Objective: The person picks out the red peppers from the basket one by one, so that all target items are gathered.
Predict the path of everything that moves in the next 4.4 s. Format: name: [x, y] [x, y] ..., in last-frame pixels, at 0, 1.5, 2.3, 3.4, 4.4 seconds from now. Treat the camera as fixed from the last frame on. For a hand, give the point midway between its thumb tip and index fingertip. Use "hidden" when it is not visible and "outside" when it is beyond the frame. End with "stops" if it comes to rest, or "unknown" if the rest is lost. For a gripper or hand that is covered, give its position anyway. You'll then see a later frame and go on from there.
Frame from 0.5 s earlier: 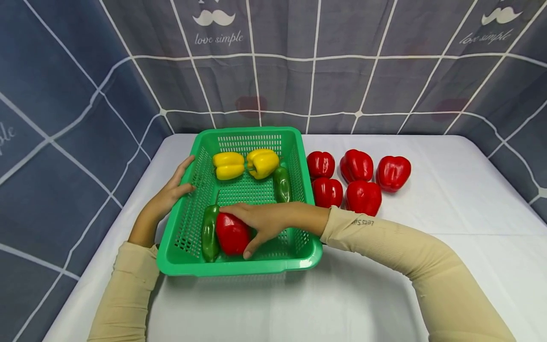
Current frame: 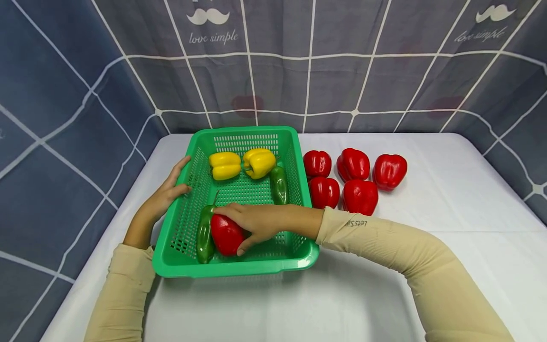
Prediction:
red bell pepper: [227, 234] [259, 202] [317, 182] [393, 184] [398, 204]
right hand: [221, 235] [254, 202] [315, 181] [393, 186] [397, 205]

